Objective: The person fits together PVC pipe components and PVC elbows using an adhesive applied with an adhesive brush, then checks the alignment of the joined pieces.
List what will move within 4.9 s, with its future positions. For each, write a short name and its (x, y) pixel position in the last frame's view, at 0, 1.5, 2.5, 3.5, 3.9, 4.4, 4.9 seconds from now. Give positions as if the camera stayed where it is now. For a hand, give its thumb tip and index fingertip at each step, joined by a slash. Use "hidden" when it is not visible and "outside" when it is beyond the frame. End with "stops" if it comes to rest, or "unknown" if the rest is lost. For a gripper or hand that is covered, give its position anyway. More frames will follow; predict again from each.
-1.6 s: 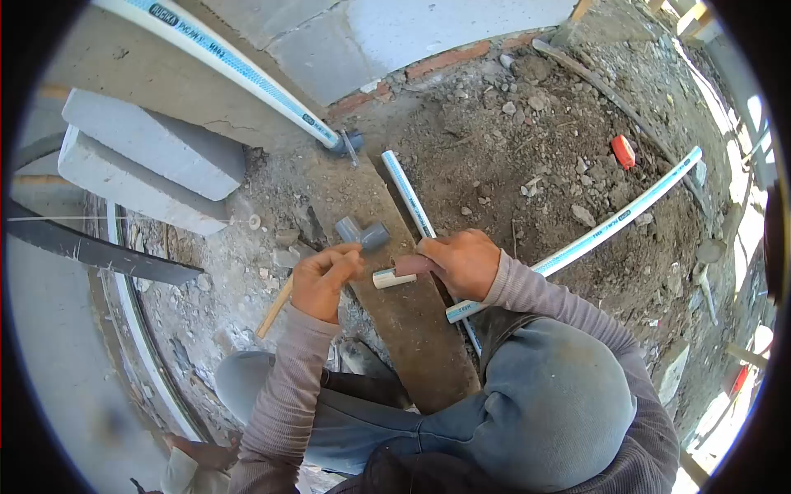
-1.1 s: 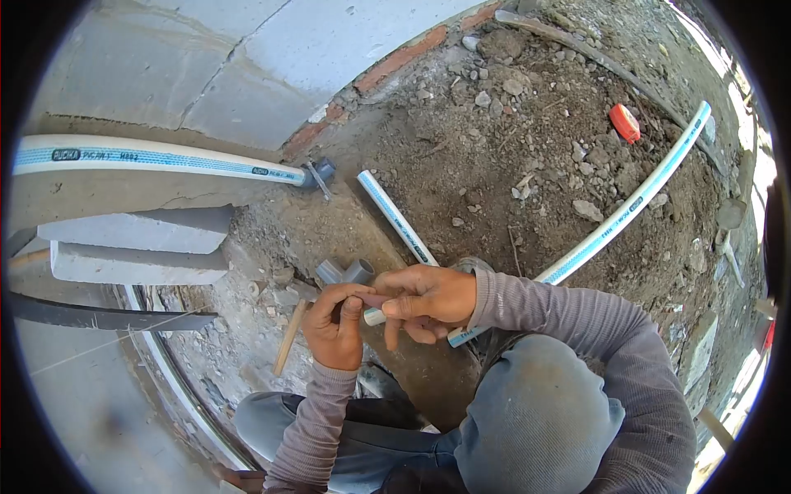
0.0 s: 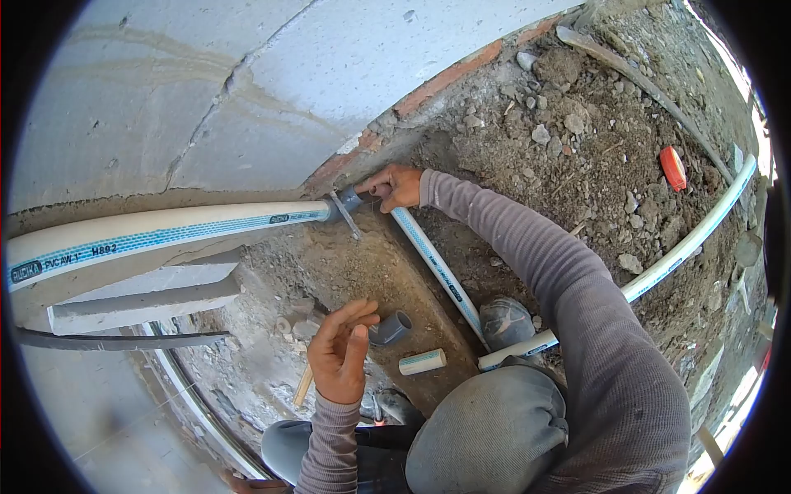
reddish piece of sandpaper: (368, 188) (426, 199) hidden hidden hidden hidden (396, 174)
left hand: (364, 326)/(358, 302) (379, 241)/(374, 203) (337, 244)/(341, 231) (343, 245)/(346, 226) (345, 246)/(345, 229) (346, 245)/(350, 227) (347, 252)/(348, 233)
right hand: (384, 213)/(363, 202) (420, 191)/(416, 192) (378, 192)/(361, 196) (371, 193)/(355, 183) (371, 191)/(361, 188) (363, 184)/(361, 190) (398, 177)/(380, 178)

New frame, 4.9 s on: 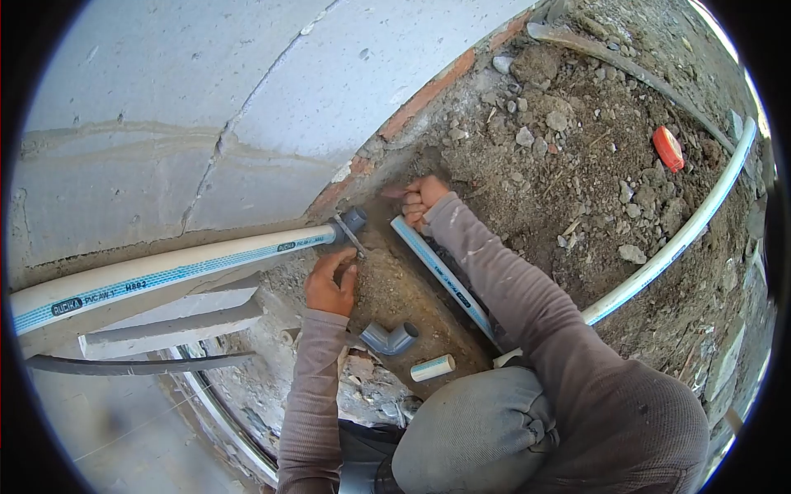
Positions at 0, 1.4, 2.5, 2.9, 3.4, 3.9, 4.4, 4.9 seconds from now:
gray PVC elbow: (388, 341) (388, 341) (388, 341) (388, 341) (388, 341) (388, 341) (388, 344) outside
reddish piece of sandpaper: (394, 191) hidden hidden (374, 207) (395, 217) (429, 234) (487, 263) outside
left hand: (353, 270)/(352, 253) (358, 262)/(354, 246) (356, 270)/(351, 251) (357, 273)/(350, 252) (360, 278)/(351, 256) (358, 279)/(350, 258) (390, 334)/(364, 335) outside
right hand: (396, 194)/(380, 197) (370, 195)/(360, 198) (378, 196)/(380, 196) (393, 211)/(375, 204) (373, 215)/(366, 215) (379, 199)/(373, 200) (514, 271)/(486, 252) unknown

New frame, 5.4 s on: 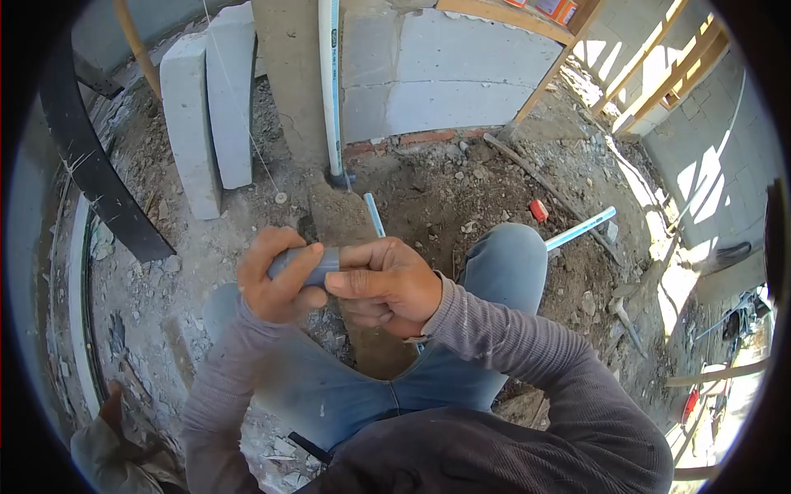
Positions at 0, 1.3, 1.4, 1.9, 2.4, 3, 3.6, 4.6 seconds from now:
gray PVC elbow: (305, 264) (400, 259) (401, 251) (354, 266) (336, 270) (341, 259) (328, 301) (315, 253)
left hand: (329, 274)/(314, 241) (341, 193)/(378, 217) (352, 219)/(364, 231) (310, 247)/(328, 251) (291, 267)/(321, 248) (275, 262)/(326, 239) (321, 265)/(331, 298) (266, 244)/(306, 244)
right hand: (334, 272)/(332, 290) (394, 291)/(414, 291) (376, 288)/(397, 299) (344, 307)/(353, 311) (335, 309)/(348, 310) (357, 301)/(373, 300) (341, 328)/(354, 314) (330, 306)/(335, 304)

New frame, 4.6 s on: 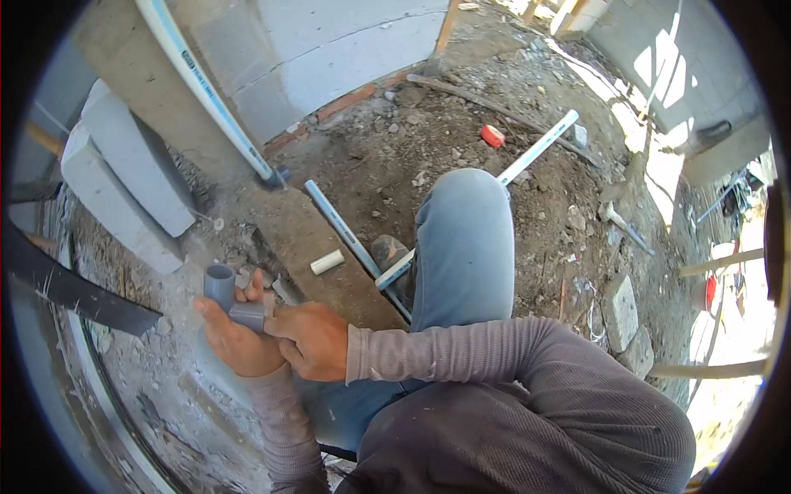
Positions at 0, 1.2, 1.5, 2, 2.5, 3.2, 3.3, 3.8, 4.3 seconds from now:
gray PVC elbow: (232, 301) (238, 311) (252, 313) (218, 307) (209, 297) (189, 320) (187, 315) (159, 308) (185, 276)
reddish piece of sandpaper: hidden hidden hidden hidden (255, 299) (241, 307) (239, 308) (228, 315) hidden
left hand: (189, 312)/(229, 289) (216, 287)/(231, 271) (214, 259)/(253, 271) (171, 266)/(194, 262) (162, 254)/(180, 248) (140, 259)/(158, 250) (134, 266)/(156, 253) (120, 313)/(118, 257) (157, 261)/(169, 237)
right hand: (277, 339)/(280, 336) (248, 322)/(277, 321) (273, 340)/(280, 324) (257, 329)/(264, 323) (263, 305)/(266, 298) (249, 327)/(243, 327) (253, 325)/(238, 324) (215, 336)/(215, 322) (235, 288)/(230, 275)

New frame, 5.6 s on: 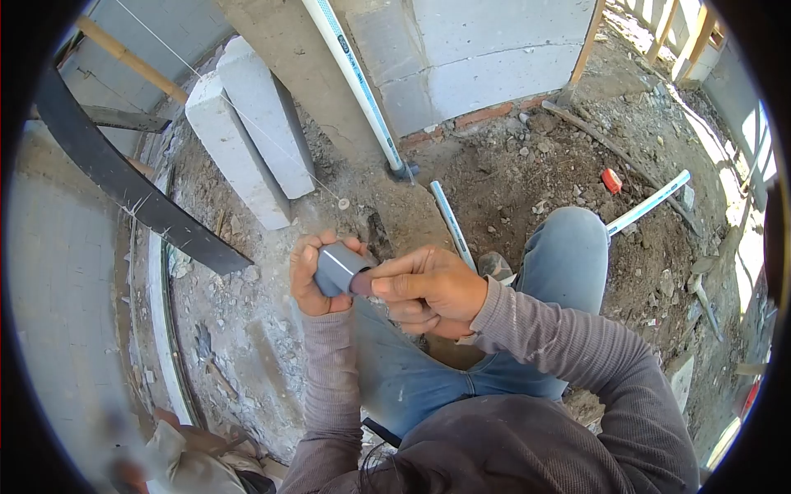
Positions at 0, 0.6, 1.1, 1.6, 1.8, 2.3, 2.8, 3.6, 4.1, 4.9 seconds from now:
gray PVC elbow: (337, 268) (341, 220) (333, 258) (348, 231) (343, 241) (351, 243) (347, 242) (334, 245) (292, 257) (337, 247)
reddish piece of sandpaper: (362, 284) hidden hidden hidden hidden (413, 249) (424, 265) (381, 249) (372, 282) (371, 263)
left hand: (311, 247)/(322, 234) (300, 224)/(326, 201) (308, 226)/(308, 201) (279, 216)/(331, 189) (282, 222)/(313, 231) (311, 225)/(323, 235) (336, 227)/(334, 228) (321, 211)/(336, 221) (285, 280)/(288, 227) (342, 210)/(342, 214)
right hand: (380, 286)/(368, 270) (375, 264)/(374, 249) (374, 302)/(376, 296) (390, 268)/(395, 258) (376, 276)/(376, 270) (439, 257)/(403, 253) (419, 272)/(405, 239) (405, 262)/(365, 249) (382, 283)/(362, 277) (391, 263)/(370, 253)

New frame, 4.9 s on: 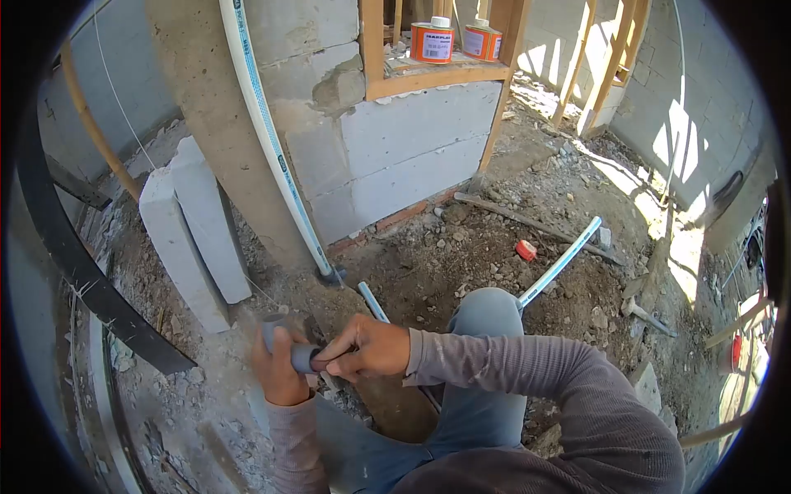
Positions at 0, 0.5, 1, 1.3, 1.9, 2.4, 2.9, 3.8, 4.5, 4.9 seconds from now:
gray PVC elbow: (292, 351) (260, 343) (255, 341) (263, 332) (277, 340) (269, 370) (256, 383) (323, 361) (339, 352) (340, 350)
orange adhesive can with white cap: (482, 42) (482, 42) (479, 39) (458, 93) (396, 256) (351, 326) stops
left hand: (293, 320)/(292, 323) (244, 328)/(254, 333) (242, 330)/(251, 336) (256, 321)/(257, 324) (274, 335)/(268, 334) (279, 374)/(264, 361) (270, 383)/(241, 373) (332, 354)/(323, 355) (352, 344)/(344, 347) (352, 345)/(344, 350)
right hand: (338, 360)/(319, 353) (389, 378)/(381, 368) (478, 23)/(475, 24) (468, 37)/(471, 28) (400, 266)/(396, 216) (361, 341)/(336, 304) (362, 332)/(339, 320) (352, 346)/(337, 327) (359, 341)/(345, 333) (356, 343)/(342, 327)

